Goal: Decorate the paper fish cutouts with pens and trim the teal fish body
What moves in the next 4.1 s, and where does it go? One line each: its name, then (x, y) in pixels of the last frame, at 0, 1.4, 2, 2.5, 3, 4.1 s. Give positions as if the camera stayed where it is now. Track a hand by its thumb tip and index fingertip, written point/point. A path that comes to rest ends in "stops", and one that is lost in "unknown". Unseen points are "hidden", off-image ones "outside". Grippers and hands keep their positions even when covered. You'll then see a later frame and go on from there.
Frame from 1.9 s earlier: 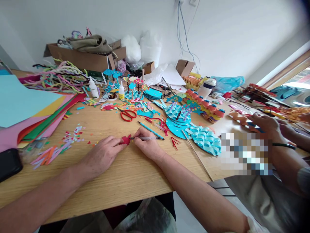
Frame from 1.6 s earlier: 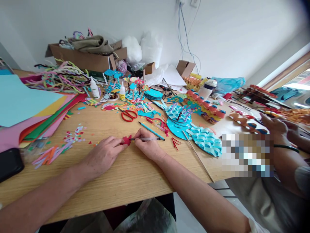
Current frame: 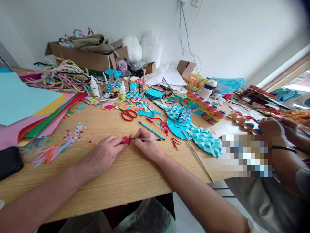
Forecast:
red paper fish cutout: (126, 140) (126, 140) (126, 140) (128, 134) (127, 132) hidden
clear pen with black ends: (146, 139) (138, 136) (139, 136) (148, 133) (152, 133) (139, 146)
left hand: (118, 148)/(129, 146) (120, 143)/(121, 140) (121, 143)/(124, 138) (125, 134)/(124, 139) (125, 131)/(119, 137) unknown
right hand: (137, 139)/(136, 140) (134, 140)/(130, 134) (133, 140)/(132, 135) (135, 135)/(138, 128) (140, 130)/(141, 128) (134, 141)/(130, 142)

